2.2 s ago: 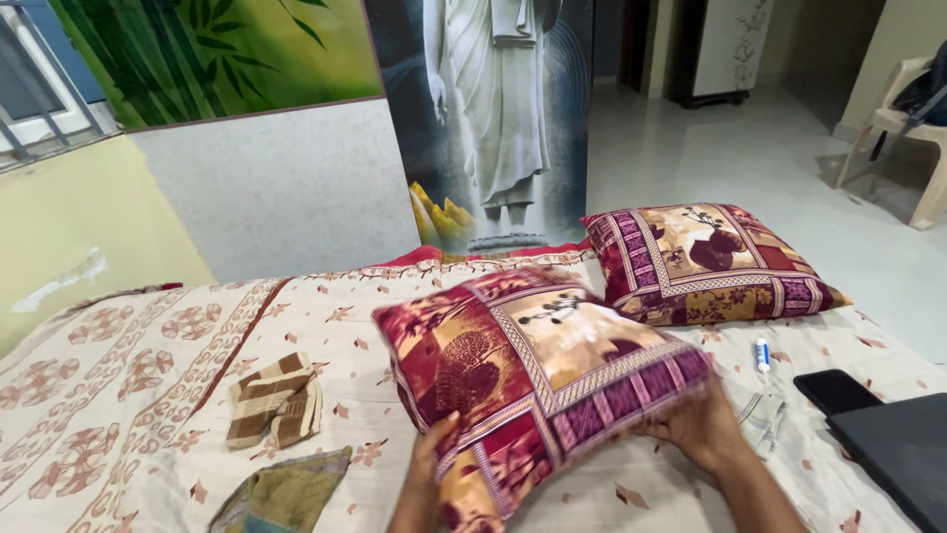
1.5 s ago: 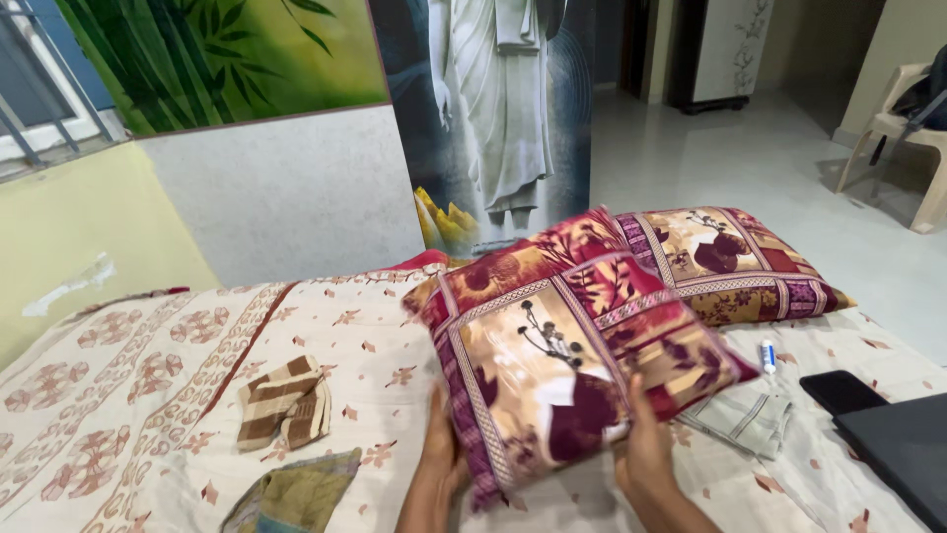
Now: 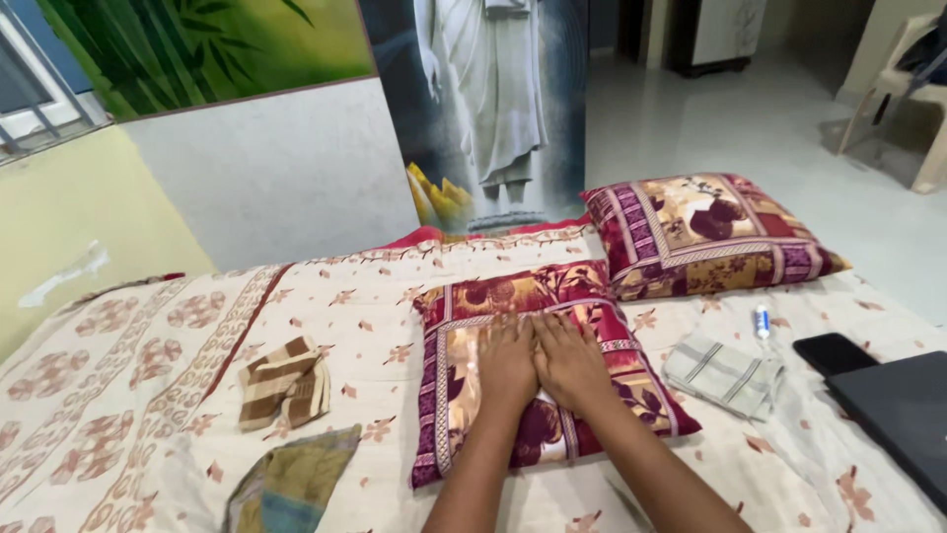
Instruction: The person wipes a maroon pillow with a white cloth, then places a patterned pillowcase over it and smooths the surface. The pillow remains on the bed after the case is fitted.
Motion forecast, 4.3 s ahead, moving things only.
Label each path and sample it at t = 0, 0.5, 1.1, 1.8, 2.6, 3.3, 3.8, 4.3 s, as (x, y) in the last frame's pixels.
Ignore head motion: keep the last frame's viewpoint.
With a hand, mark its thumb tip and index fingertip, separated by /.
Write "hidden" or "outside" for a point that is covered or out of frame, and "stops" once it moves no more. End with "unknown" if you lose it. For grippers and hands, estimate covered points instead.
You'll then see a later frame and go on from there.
maroon patterned pillow: (542, 366) (530, 370) (583, 440) (578, 435) stops
left hand: (533, 342)/(525, 314) (486, 346)/(437, 326) (510, 388)/(465, 356) (542, 342)/(530, 326) (550, 350)/(550, 328) (556, 343)/(551, 298) (544, 358)/(506, 331) (562, 355)/(543, 306)
right hand: (536, 350)/(540, 318) (570, 341)/(609, 312) (653, 404)/(686, 371) (554, 343)/(560, 325) (565, 357)/(565, 328) (595, 338)/(615, 293) (587, 353)/(610, 321) (581, 348)/(598, 297)

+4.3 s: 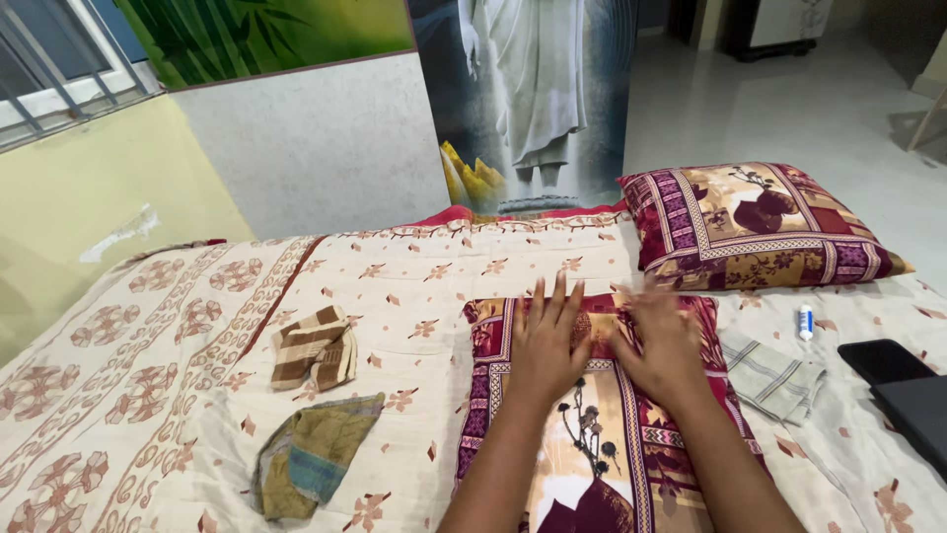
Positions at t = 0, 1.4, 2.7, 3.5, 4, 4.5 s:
maroon patterned pillow: (601, 407) (605, 377) (581, 368) stops
left hand: (590, 336)/(574, 287) (503, 344)/(474, 329) (561, 348)/(552, 317) (557, 354)/(528, 318) (555, 357)/(529, 330) (559, 372)/(522, 335)
right hand: (610, 331)/(631, 282) (674, 303)/(711, 278) (574, 347)/(581, 315) (584, 315)/(614, 270) (547, 330)/(559, 297) (606, 321)/(632, 290)

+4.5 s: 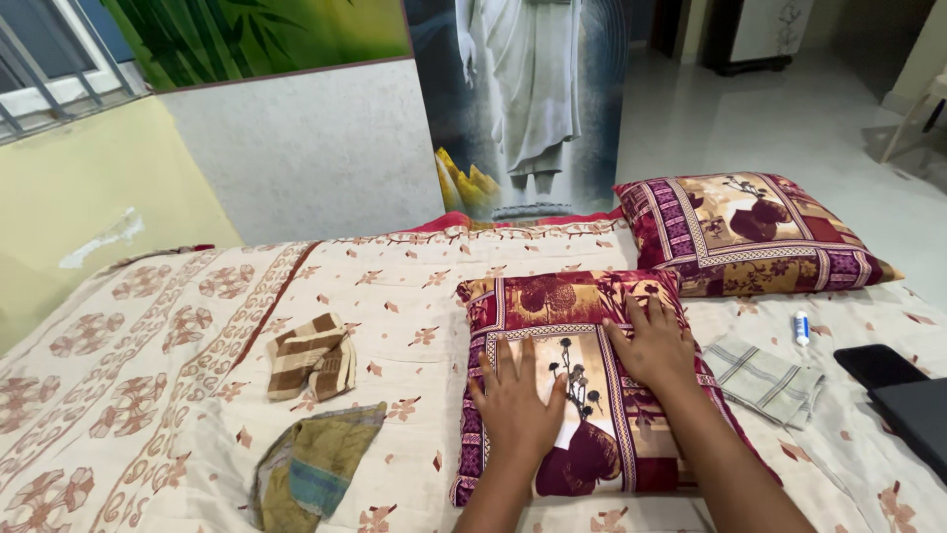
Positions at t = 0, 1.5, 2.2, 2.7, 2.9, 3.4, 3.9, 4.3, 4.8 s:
left hand: (562, 376)/(523, 338) (569, 347)/(535, 313) (555, 353)/(525, 322) (546, 353)/(523, 323) (546, 354)/(522, 322) (545, 357)/(520, 325) (544, 361)/(524, 329) (546, 360)/(522, 328) (527, 340)/(487, 315)
right hand: (607, 325)/(632, 293) (637, 373)/(658, 332) (571, 382)/(583, 340) (591, 405)/(610, 349) (626, 394)/(655, 345) (536, 334)/(539, 308) (597, 307)/(619, 282) (627, 302)/(648, 279) (588, 341)/(607, 307)

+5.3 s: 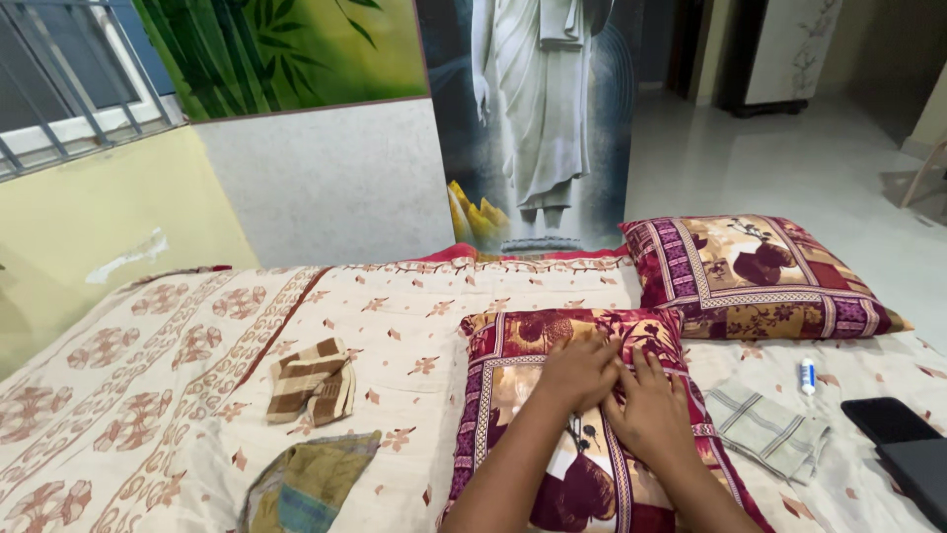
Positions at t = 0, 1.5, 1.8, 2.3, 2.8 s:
left hand: (617, 363)/(619, 334) (499, 389)/(477, 366) (497, 391)/(474, 369) (500, 389)/(483, 367) outside/(634, 422)
right hand: (604, 394)/(620, 355) (526, 435)/(539, 383) (563, 426)/(587, 376) (672, 437)/(688, 394) (681, 440)/(694, 399)

